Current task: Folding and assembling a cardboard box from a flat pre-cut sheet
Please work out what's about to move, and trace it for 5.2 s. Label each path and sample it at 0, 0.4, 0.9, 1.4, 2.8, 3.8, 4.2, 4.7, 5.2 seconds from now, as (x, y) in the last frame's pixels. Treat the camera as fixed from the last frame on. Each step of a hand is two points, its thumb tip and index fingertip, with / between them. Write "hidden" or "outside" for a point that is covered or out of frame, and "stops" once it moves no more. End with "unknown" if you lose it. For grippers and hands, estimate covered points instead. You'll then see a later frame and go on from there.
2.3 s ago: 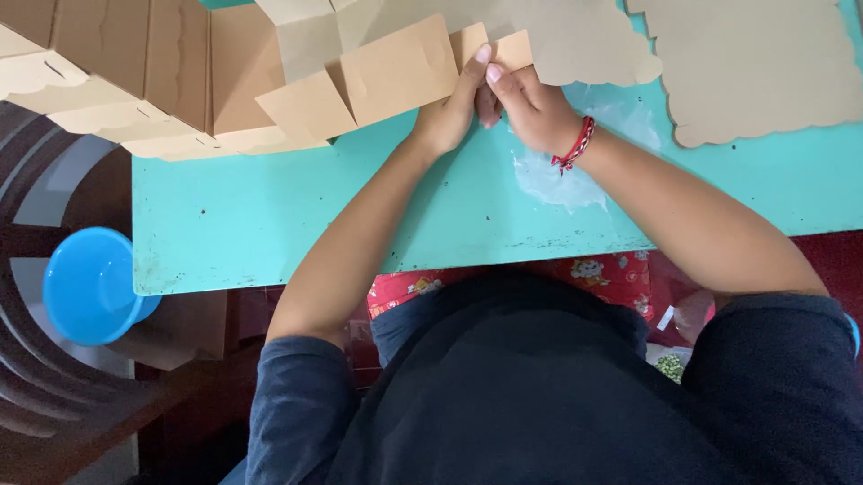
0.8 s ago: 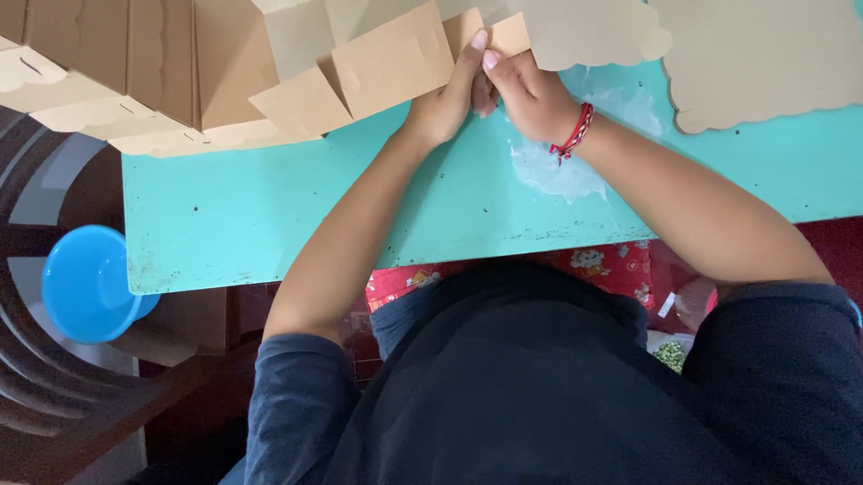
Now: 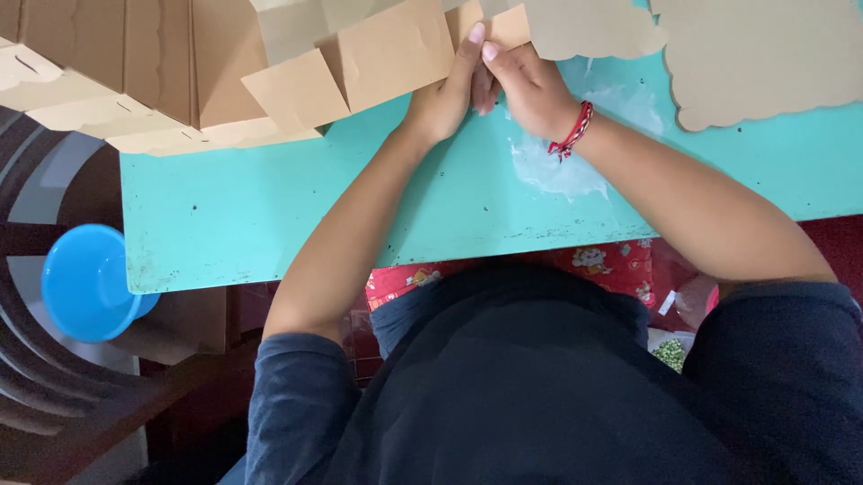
partly folded brown cardboard box blank: (405, 27) (405, 31) (400, 26) (384, 20) outside outside outside (358, 7) (354, 14)
left hand: (478, 27)/(477, 111) (479, 28)/(476, 112) (474, 24)/(477, 107) (457, 17)/(486, 25) (425, 14)/(483, 53) (470, 14)/(496, 32) (474, 18)/(506, 37) (456, 24)/(494, 19) (457, 28)/(497, 24)
right hand: (486, 45)/(478, 103) (491, 38)/(479, 95) (493, 31)/(479, 93) (469, 61)/(494, 70) outside (518, 19)/outside (497, 46)/(480, 25) (500, 32)/outside (497, 35)/outside

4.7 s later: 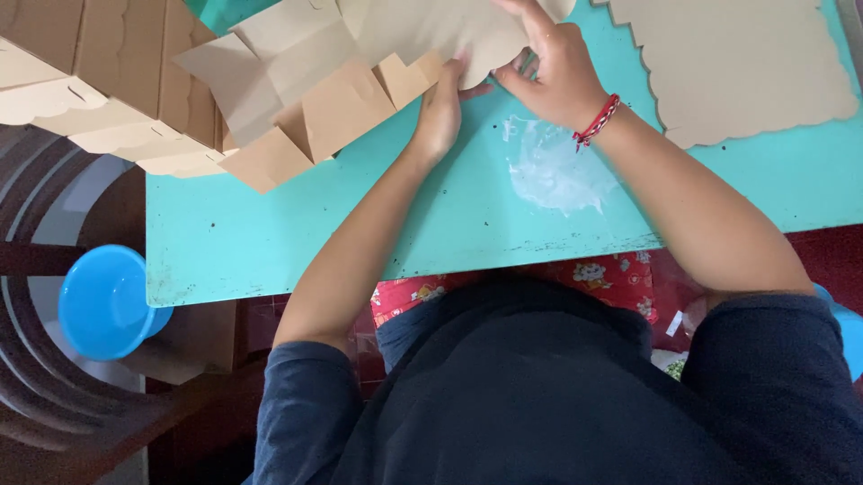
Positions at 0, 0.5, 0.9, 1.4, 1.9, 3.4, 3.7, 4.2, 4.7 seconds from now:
partly folded brown cardboard box blank: (369, 44) (366, 51) (365, 51) (365, 54) (365, 60) (361, 69) (359, 75) (366, 87) (367, 90)
left hand: (458, 58)/(492, 53) (459, 61)/(494, 57) (460, 58)/(492, 54) (459, 63)/(494, 59) (474, 70)/(516, 68) (506, 73)/(513, 73) (499, 67)/(491, 77) (474, 50)/(508, 57) (467, 51)/(514, 100)
right hand: (497, 65)/(489, 5) (494, 67)/(482, 36) (502, 57)/(493, 31) (502, 69)/(494, 45) (503, 73)/(491, 54) (497, 61)/(496, 54) (491, 63)/(497, 65) (494, 53)/(507, 7) (490, 61)/(504, 73)

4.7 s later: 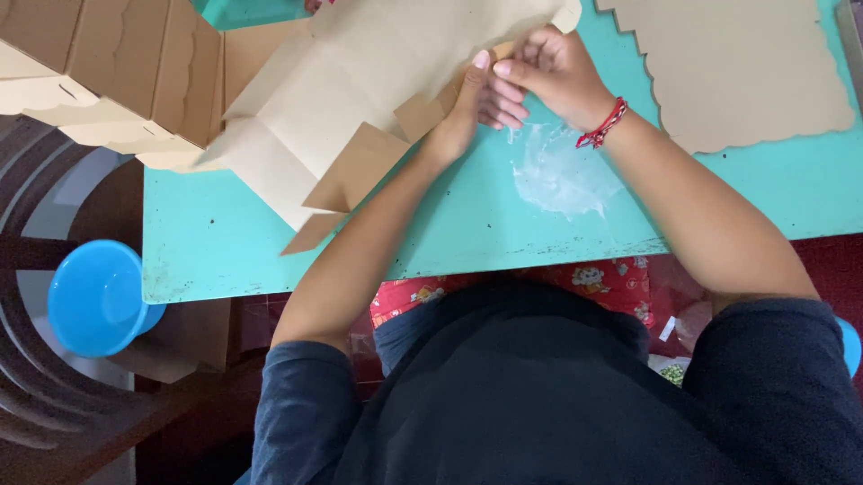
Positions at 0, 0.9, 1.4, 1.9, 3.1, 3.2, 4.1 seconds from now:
left hand: (474, 53)/(518, 103) (484, 55)/(517, 122) (484, 56)/(519, 125) (487, 57)/(523, 127) (490, 58)/(526, 126) (495, 63)/(531, 132) (517, 84)/(541, 126)
right hand: (495, 64)/(509, 76) (489, 71)/(514, 113) (491, 67)/(500, 99) (493, 65)/(493, 87) (492, 64)/(497, 90) (496, 65)/(505, 83) (545, 19)/(541, 31)

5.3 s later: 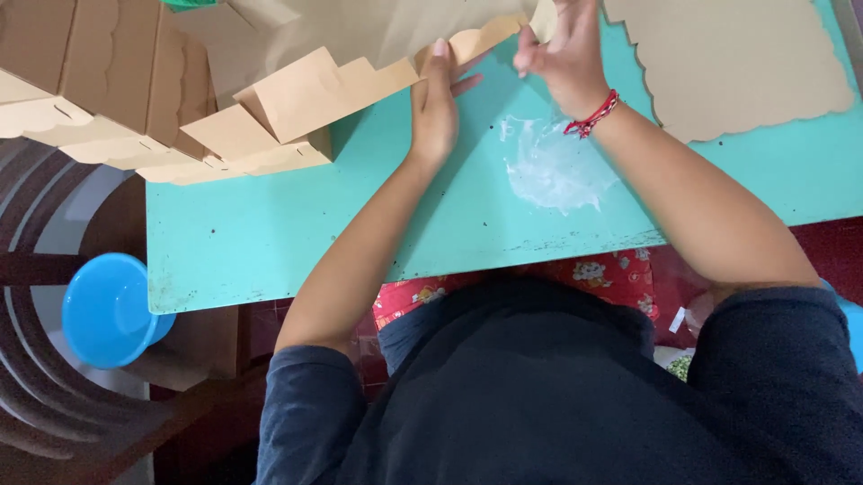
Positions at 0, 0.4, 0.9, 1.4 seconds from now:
partly folded brown cardboard box blank: (351, 38) (364, 41) (367, 46) (359, 53)
left hand: (438, 44)/(470, 65) (464, 50)/(490, 96) (466, 52)/(489, 99) (459, 52)/(501, 65)
right hand: (510, 75)/(522, 62) (475, 72)/(490, 104) (478, 60)/(480, 92) (489, 36)/(482, 78)

